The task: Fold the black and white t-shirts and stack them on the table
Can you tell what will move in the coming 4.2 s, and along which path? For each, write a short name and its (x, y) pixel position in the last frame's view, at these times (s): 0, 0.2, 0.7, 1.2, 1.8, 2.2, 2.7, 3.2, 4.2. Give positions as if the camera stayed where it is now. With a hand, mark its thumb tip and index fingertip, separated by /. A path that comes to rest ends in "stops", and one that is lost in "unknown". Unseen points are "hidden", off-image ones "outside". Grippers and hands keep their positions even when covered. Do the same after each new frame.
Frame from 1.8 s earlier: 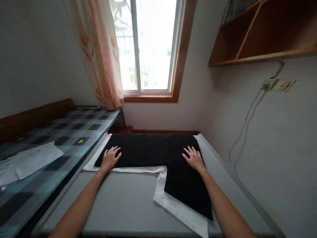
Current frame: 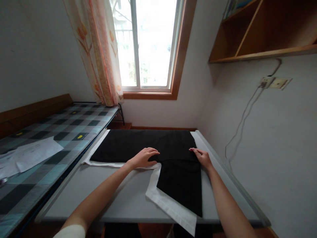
black t-shirt with pink letters: (156, 149) (155, 147) (154, 149) (145, 145) (144, 146) (143, 146) (143, 146) (144, 146) (146, 147)
left hand: (156, 162)/(161, 155) (158, 165)/(167, 162) (166, 181)/(176, 177) (160, 148)/(158, 139) (160, 152)/(162, 150) (159, 150)/(160, 147) (165, 159)/(169, 155) (167, 164)/(169, 153) unknown
right hand: (193, 149)/(190, 150) (194, 148)/(190, 151) (193, 148)/(190, 150) (194, 147)/(191, 146) (179, 144)/(180, 144) (175, 141)/(175, 140) (181, 147)/(181, 144) (170, 151)/(169, 146) (172, 143)/(174, 138)

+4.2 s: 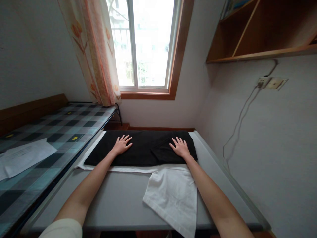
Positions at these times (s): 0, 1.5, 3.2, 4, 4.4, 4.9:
black t-shirt with pink letters: (144, 148) (142, 158) (144, 143) (145, 143) (146, 143) (146, 146)
white t-shirt: (159, 172) (159, 190) (148, 177) (148, 177) (148, 177) (146, 185)
right hand: (170, 144)/(173, 139) (197, 179)/(197, 177) (187, 141)/(186, 141) (187, 141)/(188, 139) (169, 139)/(171, 136) (170, 144)/(172, 141)

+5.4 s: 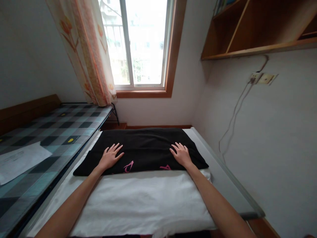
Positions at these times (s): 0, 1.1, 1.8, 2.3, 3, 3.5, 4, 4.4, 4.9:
left hand: (123, 154)/(123, 146) (130, 153)/(134, 147) (118, 158)/(119, 148) (141, 140)/(146, 141) (94, 144)/(89, 152) (128, 136)/(127, 143) (131, 137)/(128, 145) (102, 141)/(98, 148) (108, 140)/(111, 143)
right hand: (171, 149)/(172, 146) (166, 148)/(165, 147) (184, 153)/(184, 146) (158, 137)/(156, 144) (206, 139)/(205, 150) (178, 131)/(176, 141) (169, 134)/(168, 143) (186, 135)/(188, 144) (179, 135)/(178, 141)

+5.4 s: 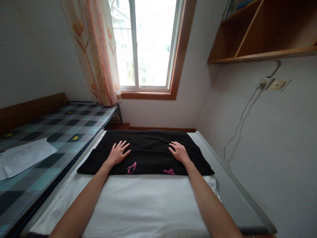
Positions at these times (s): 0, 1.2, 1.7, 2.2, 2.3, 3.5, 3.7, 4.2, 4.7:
black t-shirt with pink letters: (147, 152) (146, 157) (149, 160) (149, 159) (149, 159) (149, 156) (149, 156) (148, 159) (145, 160)
left hand: (130, 151)/(130, 144) (128, 149)/(128, 144) (133, 147)/(133, 142) (132, 147)/(133, 142) (133, 147)/(134, 142) (133, 147)/(134, 142) (132, 147)/(133, 142) (153, 131)/(152, 130) (160, 130)/(159, 128)
right hand: (169, 148)/(169, 144) (173, 140)/(173, 139) (179, 131)/(180, 131) (174, 127)/(175, 129) (174, 129)/(174, 129) (170, 114)/(170, 111) (172, 141)/(170, 141) (181, 140)/(183, 136) (184, 134)/(185, 133)

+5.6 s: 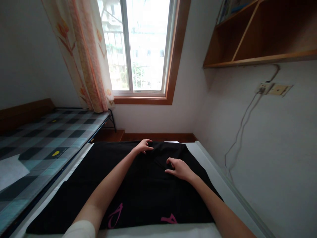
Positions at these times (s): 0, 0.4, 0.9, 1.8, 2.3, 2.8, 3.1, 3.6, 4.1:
black t-shirt with pink letters: (138, 180) (138, 179) (138, 178) (139, 178) (140, 179) (141, 178) (140, 182) (138, 187) (138, 190)
left hand: (153, 150)/(152, 142) (150, 151)/(150, 144) (150, 153)/(154, 147) (120, 145)/(122, 140) (110, 144)/(113, 142) (95, 144)/(99, 142) (83, 155)/(86, 153) (72, 173)/(77, 171) (63, 180)/(70, 176)
right hand: (166, 169)/(168, 165) (173, 167)/(173, 167) (167, 163)/(169, 167) (176, 151)/(175, 146) (182, 147)/(181, 145) (183, 146)/(183, 145) (191, 150)/(190, 149) (200, 168)/(197, 167) (203, 176)/(200, 175)

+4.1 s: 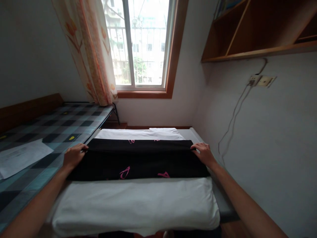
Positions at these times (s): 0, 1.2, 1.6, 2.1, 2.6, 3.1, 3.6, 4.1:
left hand: (85, 152)/(89, 150) (97, 159)/(101, 159) (96, 161)/(100, 160) (123, 149)/(123, 147) (116, 140)/(119, 137) (96, 140)/(98, 138) (136, 138)/(140, 137) (120, 142)/(120, 139)
right hand: (192, 151)/(190, 151) (189, 156)/(184, 155) (190, 156)/(186, 155) (165, 147)/(162, 146) (170, 135)/(166, 134) (197, 138)/(193, 136) (165, 136)/(158, 134) (180, 139)/(178, 136)

